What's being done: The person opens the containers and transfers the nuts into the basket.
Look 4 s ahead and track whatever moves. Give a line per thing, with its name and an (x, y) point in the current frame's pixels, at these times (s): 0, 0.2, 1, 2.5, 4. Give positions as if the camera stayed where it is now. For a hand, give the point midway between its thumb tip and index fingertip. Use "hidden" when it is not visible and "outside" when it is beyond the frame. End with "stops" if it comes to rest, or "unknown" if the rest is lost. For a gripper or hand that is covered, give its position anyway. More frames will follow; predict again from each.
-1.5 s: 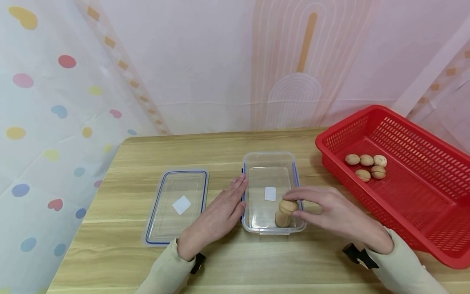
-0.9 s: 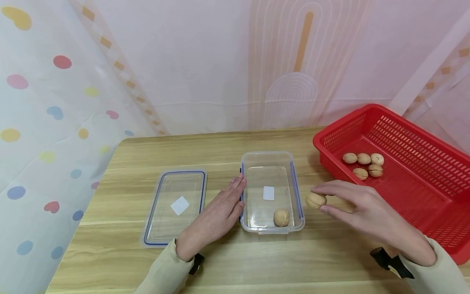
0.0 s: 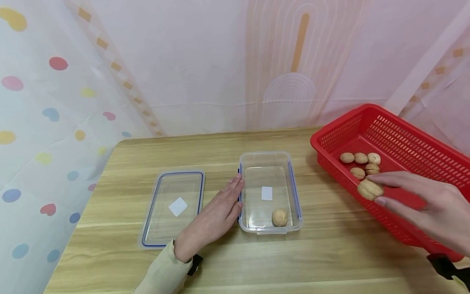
oval tan walnut: (370, 190) (376, 184) (398, 165) (388, 168) (389, 171)

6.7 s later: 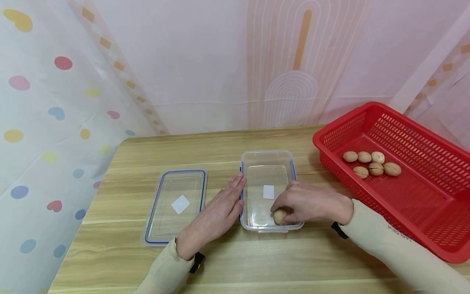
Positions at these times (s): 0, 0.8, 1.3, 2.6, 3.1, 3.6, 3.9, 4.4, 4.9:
round pale walnut: (281, 216) (283, 208) (300, 203) (387, 192) (398, 177) (391, 172) (388, 171) (378, 178) (376, 184)
right hand: (266, 218) (269, 209) (285, 204) (373, 192) (384, 176) (376, 170) (371, 168) (361, 174) (359, 182)

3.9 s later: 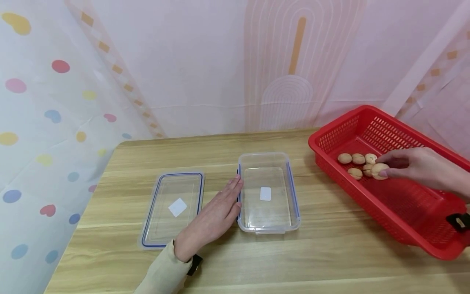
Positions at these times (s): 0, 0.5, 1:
round pale walnut: (380, 171) (372, 179) (370, 185)
right hand: (365, 169) (355, 175) (353, 183)

